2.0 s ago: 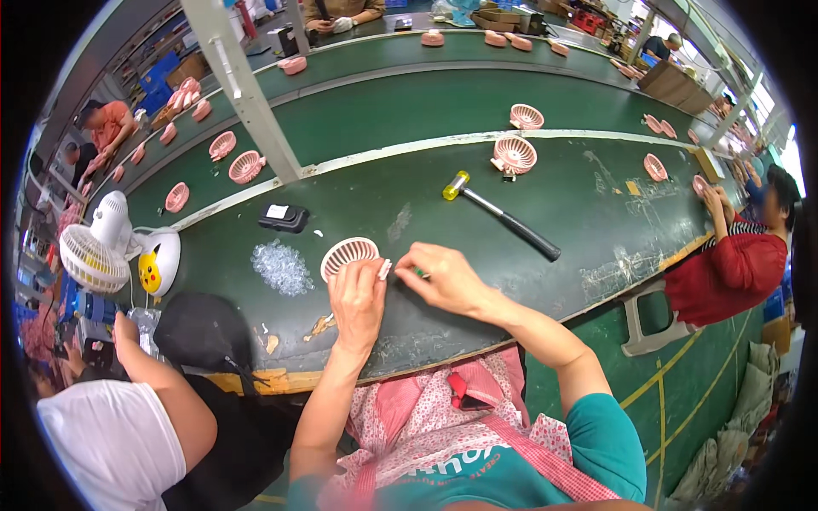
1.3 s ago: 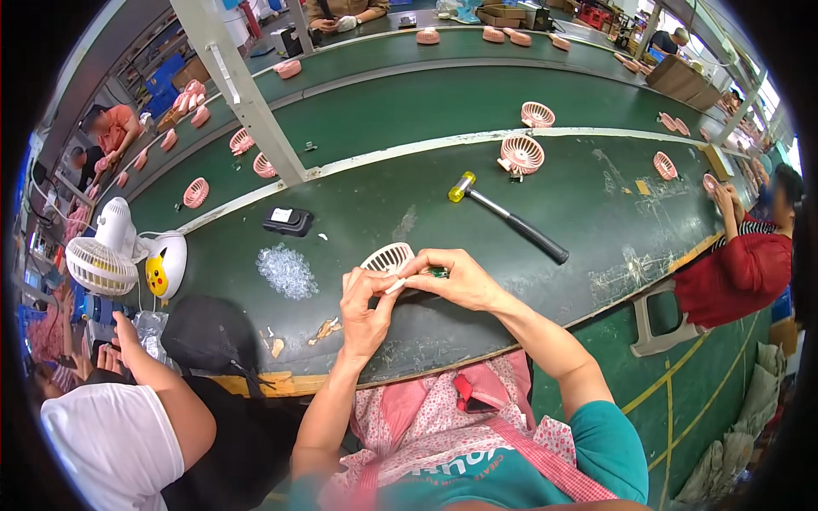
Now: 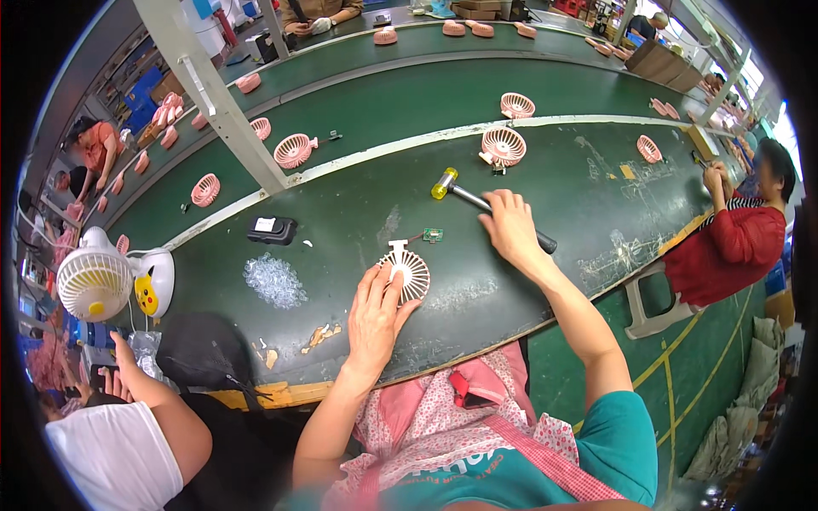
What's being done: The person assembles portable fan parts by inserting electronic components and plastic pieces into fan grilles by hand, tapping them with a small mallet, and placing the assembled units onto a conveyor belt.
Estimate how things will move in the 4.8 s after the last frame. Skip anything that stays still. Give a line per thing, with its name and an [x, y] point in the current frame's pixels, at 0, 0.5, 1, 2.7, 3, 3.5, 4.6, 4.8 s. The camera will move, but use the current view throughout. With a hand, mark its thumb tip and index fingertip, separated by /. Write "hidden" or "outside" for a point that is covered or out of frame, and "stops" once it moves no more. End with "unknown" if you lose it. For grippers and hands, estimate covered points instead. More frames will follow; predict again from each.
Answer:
yellow-headed mallet with black grip: [492, 208] [441, 251] [487, 213] stops
pink fan grille with wired circuit board: [404, 276] [405, 277] [405, 282] [395, 291] [393, 288] [389, 284] [358, 280] [364, 286]
left hand: [413, 302]/[399, 274] [416, 300]/[403, 274] [309, 308]/[308, 296] [373, 268]/[371, 258] [373, 269]/[375, 259] [372, 273]/[370, 264] [360, 267]/[353, 255] [351, 265]/[353, 258]
right hand: [484, 217]/[484, 195] [445, 257]/[437, 240] [428, 245]/[413, 233] [391, 266]/[388, 253] [391, 267]/[393, 254] [392, 269]/[396, 261] [372, 266]/[371, 254] [379, 262]/[379, 251]

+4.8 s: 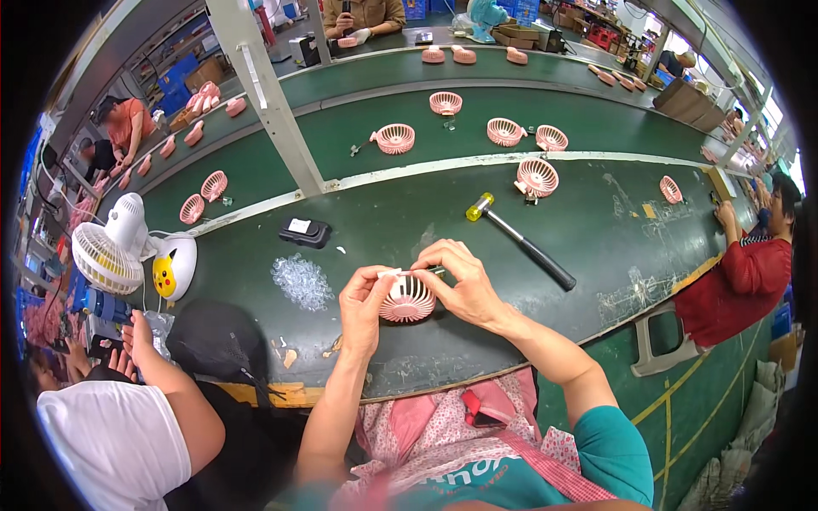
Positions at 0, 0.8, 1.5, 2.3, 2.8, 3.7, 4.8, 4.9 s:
pink fan grille with wired circuit board: [406, 298] [407, 289] [459, 128] [549, 118] stops
pink fan grille with wired circuit board: [505, 132] [505, 132] [505, 132] [573, 106] [538, 93] [377, 268] [414, 308] [421, 302]
left hand: [389, 277]/[391, 270] [408, 290]/[402, 280] [445, 296]/[433, 265] [433, 295]/[426, 269] [432, 294]/[427, 271] [419, 284]/[419, 272] [426, 281]/[423, 276] [423, 281]/[412, 266]
right hand: [418, 277]/[420, 267] [421, 288]/[422, 279] [430, 152]/[436, 133] [551, 123]/[548, 125] [517, 112]/[521, 113] [433, 264]/[423, 239] [438, 275]/[436, 274] [442, 262]/[442, 262]

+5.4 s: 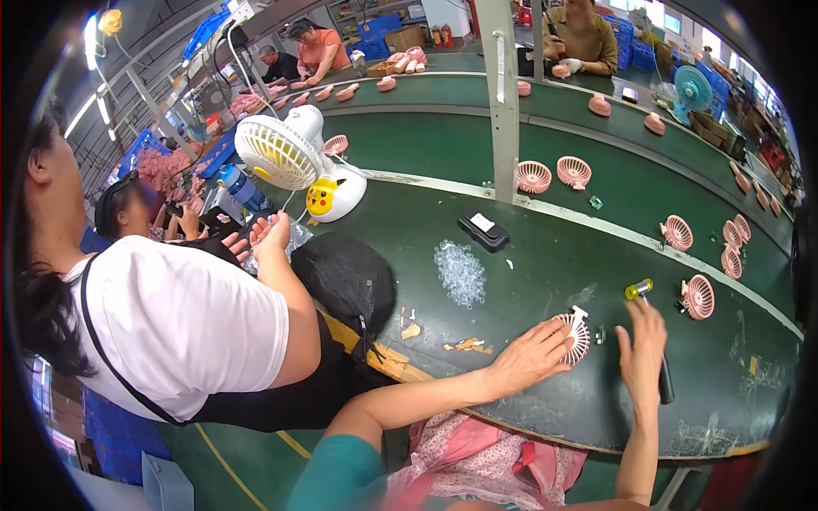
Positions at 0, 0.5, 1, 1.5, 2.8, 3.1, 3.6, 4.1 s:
yellow-headed mallet with black grip: [656, 341] [643, 334] [629, 327] [632, 335] stops
pink fan grille with wired circuit board: [570, 339] [563, 334] [561, 338] [558, 346] [547, 340] stops
left hand: [565, 368]/[573, 338] [555, 362]/[565, 335] [510, 282]/[514, 271] [485, 266]/[485, 264] [545, 303]/[551, 293] [547, 313]/[553, 301] stops
right hand: [624, 332]/[634, 310] [641, 336]/[645, 314] [618, 318]/[620, 299] [583, 324]/[585, 316] [567, 317]/[569, 306] stops

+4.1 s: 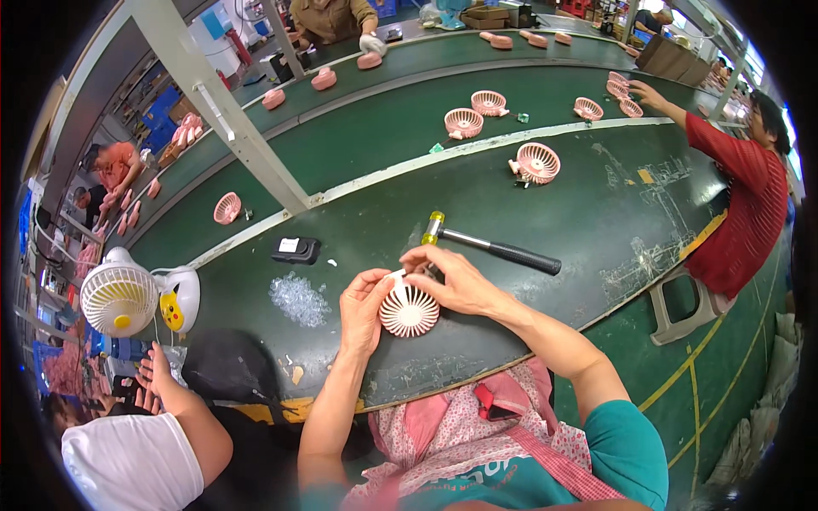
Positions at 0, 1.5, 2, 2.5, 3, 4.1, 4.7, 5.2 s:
pink fan grille with wired circuit board: [409, 309] [444, 131] stops
pink fan grille with wired circuit board: [463, 123] [370, 263] [364, 282] [383, 266] [418, 285] [414, 297] [408, 306] [415, 308]
left hand: [389, 280]/[388, 272] [421, 284]/[423, 265] [419, 287]/[417, 272] [409, 286]/[401, 285] [411, 282]/[397, 263] [384, 319]/[373, 300] [369, 299]/[366, 291] [392, 273]/[395, 261]
right hand: [410, 277]/[409, 268] [437, 274]/[423, 252] [432, 281]/[432, 276] [419, 279]/[411, 272] [429, 258]/[430, 253] [483, 248]/[478, 231] [425, 273]/[422, 266] [421, 274]/[420, 265]

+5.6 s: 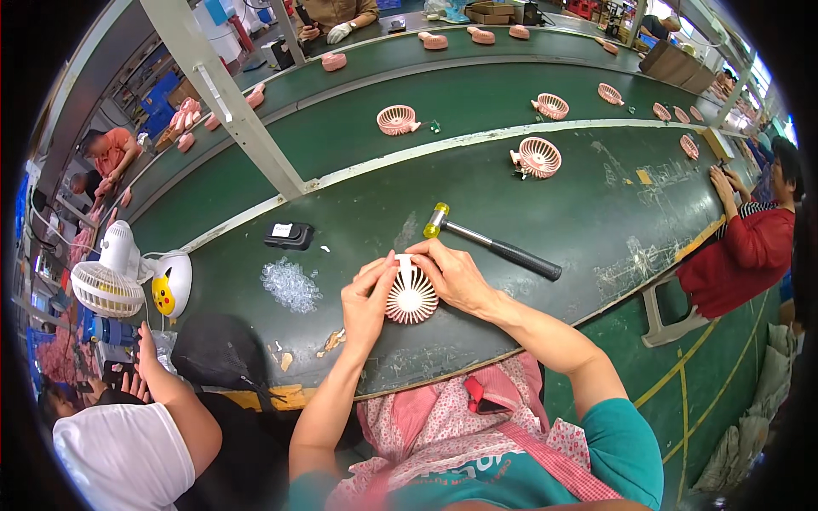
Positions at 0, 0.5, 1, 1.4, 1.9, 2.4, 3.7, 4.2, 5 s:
pink fan grille with wired circuit board: [409, 295] [420, 311] [408, 302] [415, 295] [422, 129] [443, 101] stops
pink fan grille with wired circuit board: [396, 120] [396, 120] [396, 120] [396, 120] [396, 120] [492, 101] [357, 270] [381, 265] [417, 277]
left hand: [393, 270]/[393, 255] [399, 277]/[397, 267] [388, 266]/[393, 259] [386, 263]/[391, 257] [381, 261]/[379, 247] [417, 264]/[410, 247] [416, 270]/[414, 260] [419, 270]/[414, 264] [425, 291]/[418, 275]
right hand: [415, 259]/[414, 252] [412, 264]/[404, 265] [413, 269]/[411, 257] [415, 261]/[418, 254] [412, 142]/[411, 131] [496, 125]/[498, 120] [432, 263]/[430, 257] [432, 261]/[423, 255] [444, 252]/[436, 236]

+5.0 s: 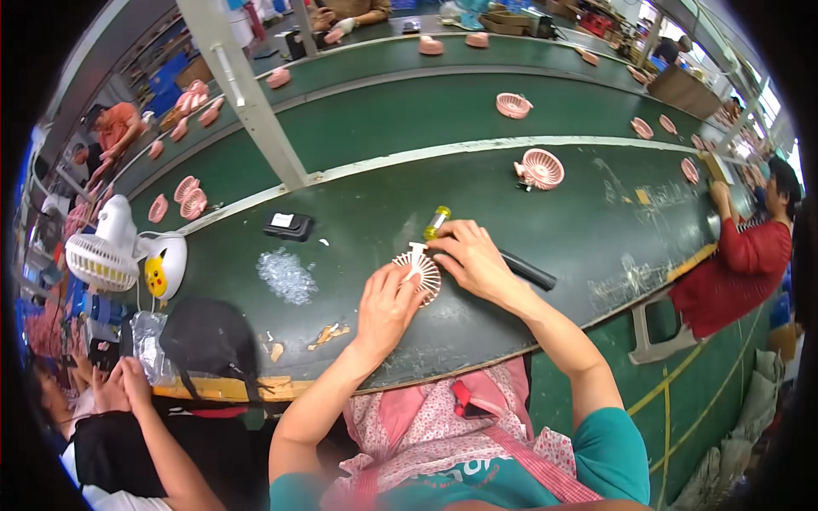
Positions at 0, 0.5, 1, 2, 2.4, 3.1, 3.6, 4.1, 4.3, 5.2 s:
yellow-headed mallet with black grip: [493, 250] [489, 239] [506, 240] stops
pink fan grille with wired circuit board: [415, 278] [415, 279] [417, 286] [402, 300] [403, 296] [404, 298] [405, 299] [408, 303] [403, 304] [448, 134]
left hand: [422, 294]/[416, 278] [426, 299]/[420, 277] [359, 265]/[358, 251] [371, 259]/[378, 251] [387, 269]/[389, 255] [384, 267]/[385, 259] [383, 264]/[386, 257] [388, 264]/[392, 260] [383, 266]/[388, 261] [398, 253]/[395, 242]
right hand: [443, 256]/[437, 240] [493, 240]/[484, 225] [500, 240]/[499, 227] [409, 267]/[408, 255] [411, 265]/[411, 255] [415, 267]/[419, 260] [414, 264]/[418, 259] [421, 267]/[424, 260] [411, 266]/[415, 260] [448, 133]/[447, 126]

